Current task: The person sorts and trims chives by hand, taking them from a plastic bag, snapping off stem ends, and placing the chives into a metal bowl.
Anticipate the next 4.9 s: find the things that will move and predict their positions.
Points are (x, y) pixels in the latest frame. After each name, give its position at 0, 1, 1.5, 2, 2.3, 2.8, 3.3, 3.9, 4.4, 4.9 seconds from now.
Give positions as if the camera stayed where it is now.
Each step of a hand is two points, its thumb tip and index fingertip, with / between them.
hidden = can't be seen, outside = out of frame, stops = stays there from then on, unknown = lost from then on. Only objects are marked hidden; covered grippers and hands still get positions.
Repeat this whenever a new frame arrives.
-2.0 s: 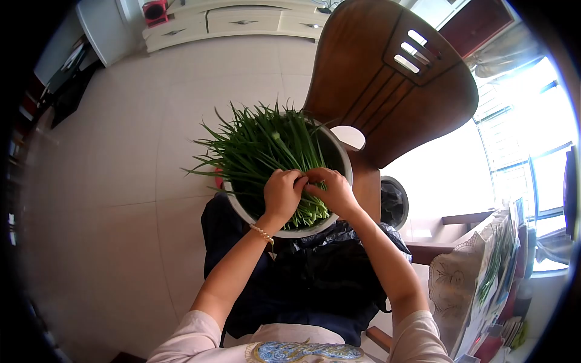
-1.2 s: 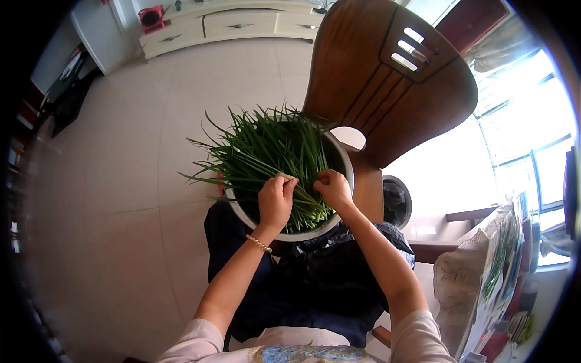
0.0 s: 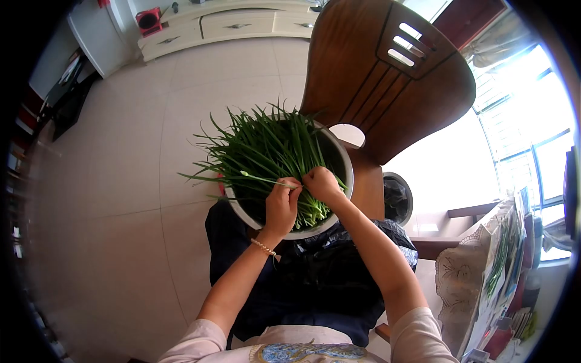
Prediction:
black plastic bag: (340, 254) (340, 254) (340, 254) (339, 239) (341, 243) (348, 246) stops
chive stalk with flower bud: (261, 179) hidden hidden hidden (263, 263) stops
left hand: (301, 188)/(297, 187) (358, 251)/(352, 247) (361, 285)/(359, 279) (351, 271)/(352, 254) (363, 293)/(366, 279) (364, 300)/(365, 286) (364, 292)/(360, 280) (364, 276)/(365, 280) (362, 278)/(363, 277) (366, 278)/(367, 274)
right hand: (305, 177)/(310, 183) (459, 235)/(460, 228) (485, 273)/(490, 270) (403, 252)/(403, 246) (394, 247)/(397, 238) (388, 245)/(391, 235) (391, 261)/(392, 252) (378, 275)/(372, 271) (376, 277)/(375, 268) (379, 276)/(377, 268)

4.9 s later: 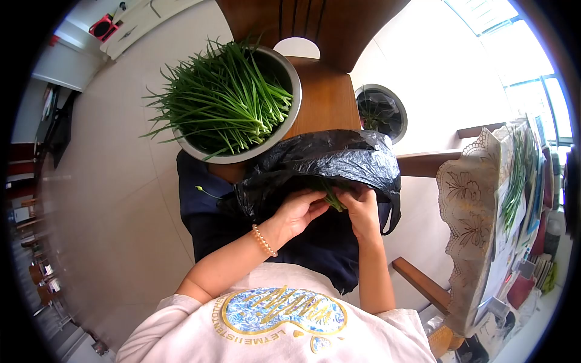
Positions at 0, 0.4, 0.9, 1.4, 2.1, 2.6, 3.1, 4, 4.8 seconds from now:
long leafy chive: hidden hidden hidden hidden hidden (396, 164) (277, 53) hidden hidden
left hand: (325, 195)/(327, 190) (323, 186)/(326, 185) (324, 185)/(329, 186) (322, 190)/(327, 192) (323, 189)/(328, 188) (315, 183)/(321, 184) (321, 185)/(326, 187) (318, 181)/(324, 180) (322, 180)/(322, 181)
right hand: (340, 192)/(337, 181) (343, 185)/(339, 177) (345, 181)/(340, 182) (345, 191)/(337, 193) (351, 193)/(353, 180) (480, 215)/(477, 202) (382, 132)/(376, 122) (344, 190)/(345, 188) (333, 190)/(330, 192)

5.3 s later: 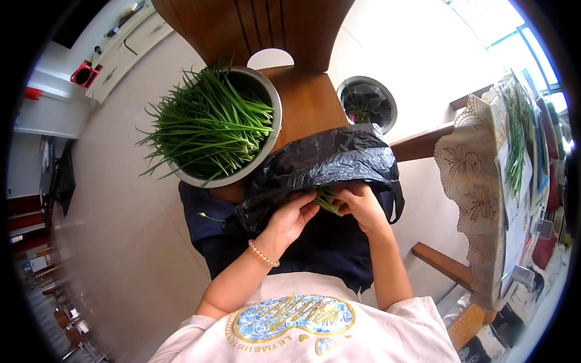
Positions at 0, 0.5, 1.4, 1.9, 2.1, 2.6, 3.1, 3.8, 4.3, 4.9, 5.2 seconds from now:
small bunch of chives: (326, 201) (317, 214) (313, 199) (325, 201) (326, 201) (313, 202) (321, 196) (345, 195) (325, 190) stops
long leafy chive: hidden (333, 206) (399, 153) (189, 74) (156, 94) hidden hidden hidden hidden hidden hidden
left hand: (312, 192)/(311, 190) (313, 191)/(317, 192) (301, 188)/(312, 191) (309, 190)/(317, 191) (309, 188)/(317, 188) (312, 192)/(317, 188) (314, 189)/(314, 189) (316, 190)/(321, 198) (323, 188)/(316, 197) (317, 187)/(310, 185) (320, 186)/(320, 190)
right hand: (337, 190)/(332, 192) (340, 207)/(334, 204) (466, 200)/(456, 193) (317, 101)/(299, 100) (236, 103)/(224, 102) (312, 197)/(309, 191) (327, 196)/(326, 201) (361, 196)/(359, 201) (332, 200)/(330, 201) (328, 193)/(325, 191) (325, 192)/(323, 189)

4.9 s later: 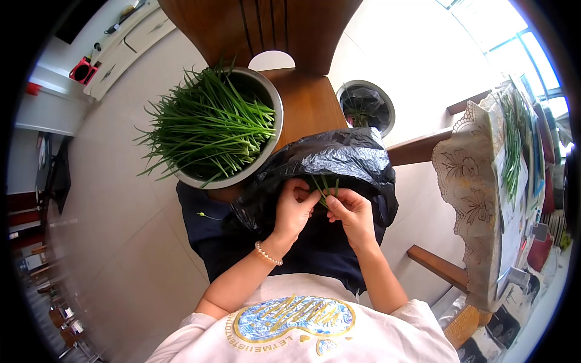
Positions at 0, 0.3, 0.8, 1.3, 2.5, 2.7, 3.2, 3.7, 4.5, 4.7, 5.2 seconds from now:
small bunch of chives: (324, 192) (325, 190) (319, 207) (314, 208) (313, 190) hidden hidden hidden (315, 180) (315, 184) (315, 189)
left hand: (318, 190)/(311, 188) (322, 189)/(321, 193) (314, 197)/(321, 199) (312, 199)/(314, 199) (320, 186)/(311, 179) (315, 174)/(304, 169) (317, 171)/(304, 168) (314, 170)/(303, 166) (316, 172)/(308, 170) (313, 173)/(308, 172) (311, 176)/(312, 175)
right hand: (330, 197)/(327, 194) (327, 195)/(325, 192) (330, 190)/(324, 190) (326, 197)/(322, 195) (346, 173)/(342, 174) (337, 179)/(331, 185) (329, 174)/(321, 183) (336, 173)/(332, 177) (324, 180)/(316, 188) (323, 184)/(314, 189) (319, 179)/(308, 185)

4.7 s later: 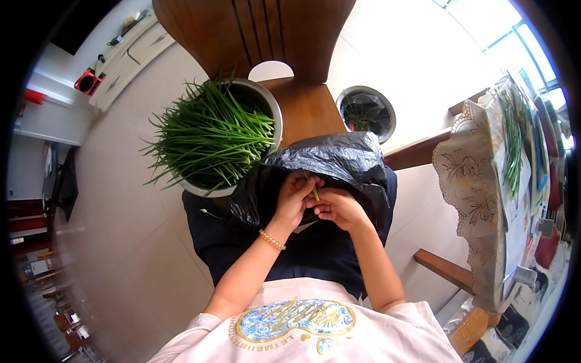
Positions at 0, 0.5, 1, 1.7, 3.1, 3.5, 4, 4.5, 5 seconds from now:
black plastic bag: (313, 165) (313, 165) (313, 165) (313, 165) (341, 176) (318, 174) (319, 170) (324, 169) (325, 170)
small bunch of chives: (314, 190) (314, 195) (341, 194) (169, 96) hidden hidden hidden hidden hidden
thin chive stem: hidden hidden (296, 186) (318, 216) hidden hidden hidden hidden hidden
left hand: (311, 179)/(307, 178) (310, 183)/(310, 181) (287, 178)/(290, 178) (318, 225)/(322, 228) (306, 176)/(305, 169) (300, 168)/(285, 133) (303, 183)/(294, 150) (313, 183)/(307, 153) (315, 181)/(312, 169)
right hand: (322, 190)/(313, 196) (318, 185)/(307, 191) (340, 185)/(332, 186) (242, 151)/(235, 166) (532, 164)/(542, 164) (353, 161)/(349, 150) (365, 133)/(362, 133) (358, 155)/(357, 139) (346, 164)/(348, 150)

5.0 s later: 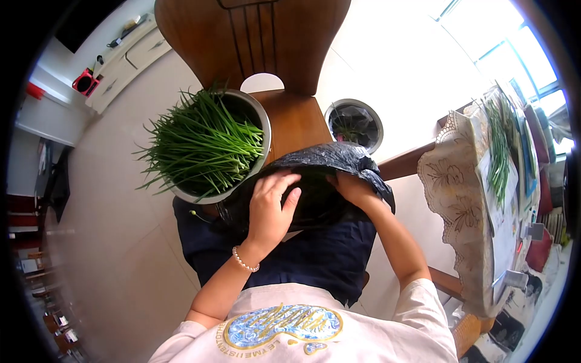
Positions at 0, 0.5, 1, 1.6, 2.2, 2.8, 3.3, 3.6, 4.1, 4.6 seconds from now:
handful of chives: hidden (301, 213) (298, 210) (294, 195) (298, 196) (299, 198) (299, 197) (300, 201) stops
left hand: (299, 188)/(296, 177) (300, 207)/(310, 210) (297, 205)/(303, 200) (289, 194)/(292, 186) (289, 193)/(293, 185) (298, 199)/(302, 193) (300, 203)/(301, 198) (300, 204)/(299, 204) (299, 205)/(298, 202) (303, 204)/(305, 206)
right hand: (331, 174)/(334, 161) (308, 211)/(303, 200) (326, 195)/(333, 180) (313, 205)/(315, 199) (324, 191)/(321, 196) (317, 201)/(317, 197) (316, 199)/(314, 195) (308, 208)/(306, 201) (308, 205)/(307, 202) (312, 201)/(311, 204)

